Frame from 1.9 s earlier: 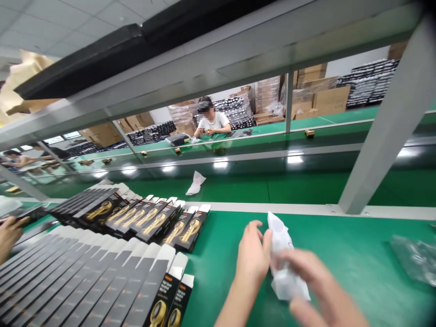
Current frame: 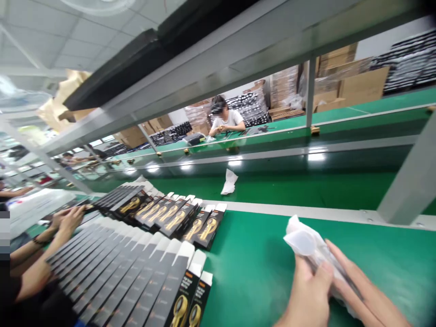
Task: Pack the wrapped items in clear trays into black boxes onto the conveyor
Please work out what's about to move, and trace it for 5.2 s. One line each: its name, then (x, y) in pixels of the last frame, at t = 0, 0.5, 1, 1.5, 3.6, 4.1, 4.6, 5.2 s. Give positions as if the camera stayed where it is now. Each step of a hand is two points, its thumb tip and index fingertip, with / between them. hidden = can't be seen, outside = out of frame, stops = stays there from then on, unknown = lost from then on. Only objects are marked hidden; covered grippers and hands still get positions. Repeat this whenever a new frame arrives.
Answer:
white wrapped handheld fan: (319, 261) (333, 266) (349, 272) (369, 280) (377, 190) stops
white wrapped handheld fan: (230, 182) (230, 182) (230, 182) (230, 182) (269, 187) (278, 237) (290, 241) (296, 244)
black and gold product box: (211, 227) (211, 222) (244, 232) (293, 263) (362, 196) stops
clear plastic tray: (330, 272) (343, 276) (357, 281) (373, 286) hidden hidden hidden hidden
clear plastic tray: hidden hidden hidden hidden outside hidden hidden (409, 279)
left hand: (328, 262)/(310, 235) (218, 221)/(216, 214) (250, 242)/(237, 227) (299, 283)/(284, 250) (275, 184)/(274, 184) (286, 237)/(278, 229) (281, 231)/(285, 230) (290, 235)/(285, 229)

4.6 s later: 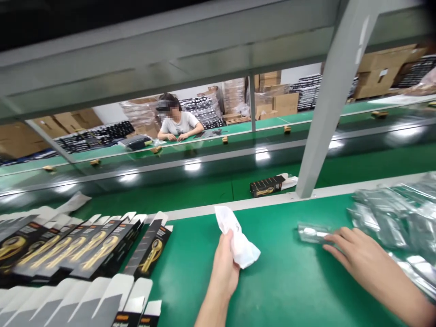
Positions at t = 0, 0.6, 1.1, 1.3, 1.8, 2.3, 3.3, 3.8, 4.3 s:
white wrapped handheld fan: (236, 237) (240, 238) (240, 242) (242, 242) (243, 243) (242, 247) (233, 236) (237, 250) (275, 231)
clear plastic tray: hidden (313, 237) (305, 234) (309, 236) (309, 224) (267, 248) (257, 246) (261, 262) (279, 237)
left hand: (232, 229)/(236, 227) (238, 231)/(236, 227) (244, 236)/(237, 227) (245, 236)/(238, 228) (247, 238)/(241, 228) (258, 244)/(247, 230) (245, 241)/(235, 230) (263, 260)/(260, 237) (169, 235)/(165, 234)

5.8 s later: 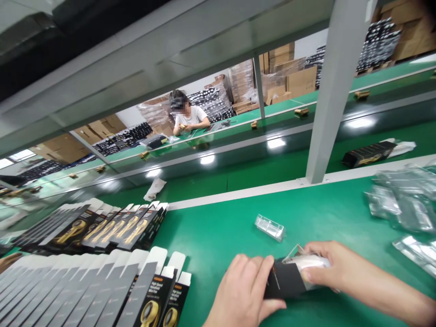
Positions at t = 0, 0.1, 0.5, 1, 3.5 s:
white wrapped handheld fan: (308, 271) (308, 271) (249, 198) (259, 167) (288, 161)
white wrapped handheld fan: (155, 189) (155, 189) (155, 189) (155, 189) (212, 180)
black and gold product box: (276, 280) (278, 281) (226, 210) (245, 169) (300, 166)
clear plastic tray: (270, 228) (270, 228) (270, 228) (270, 228) (298, 207)
left hand: (287, 314)/(272, 260) (288, 314)/(273, 261) (230, 219)/(223, 203) (251, 173)/(248, 161) (215, 180)/(214, 179)
right hand: (303, 274)/(304, 274) (301, 277)/(302, 279) (291, 220)/(285, 214) (284, 233)/(282, 239) (299, 213)/(297, 201)

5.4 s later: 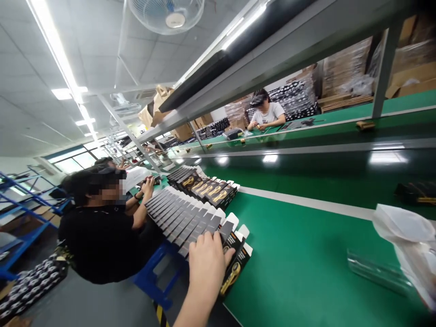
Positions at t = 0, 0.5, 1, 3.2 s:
white wrapped handheld fan: hidden (409, 283) outside (376, 178)
black and gold product box: (219, 250) (297, 254) (362, 314) (337, 176)
clear plastic tray: (378, 272) (378, 272) (378, 272) (374, 259)
left hand: (229, 246)/(219, 236) (301, 270)/(288, 237) outside/(365, 293) (367, 267)/(353, 239)

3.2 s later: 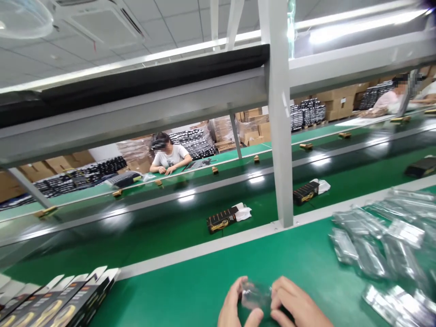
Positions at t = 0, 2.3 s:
clear plastic tray: (257, 295) outside
left hand: (255, 311)/(244, 280) outside/(277, 293)

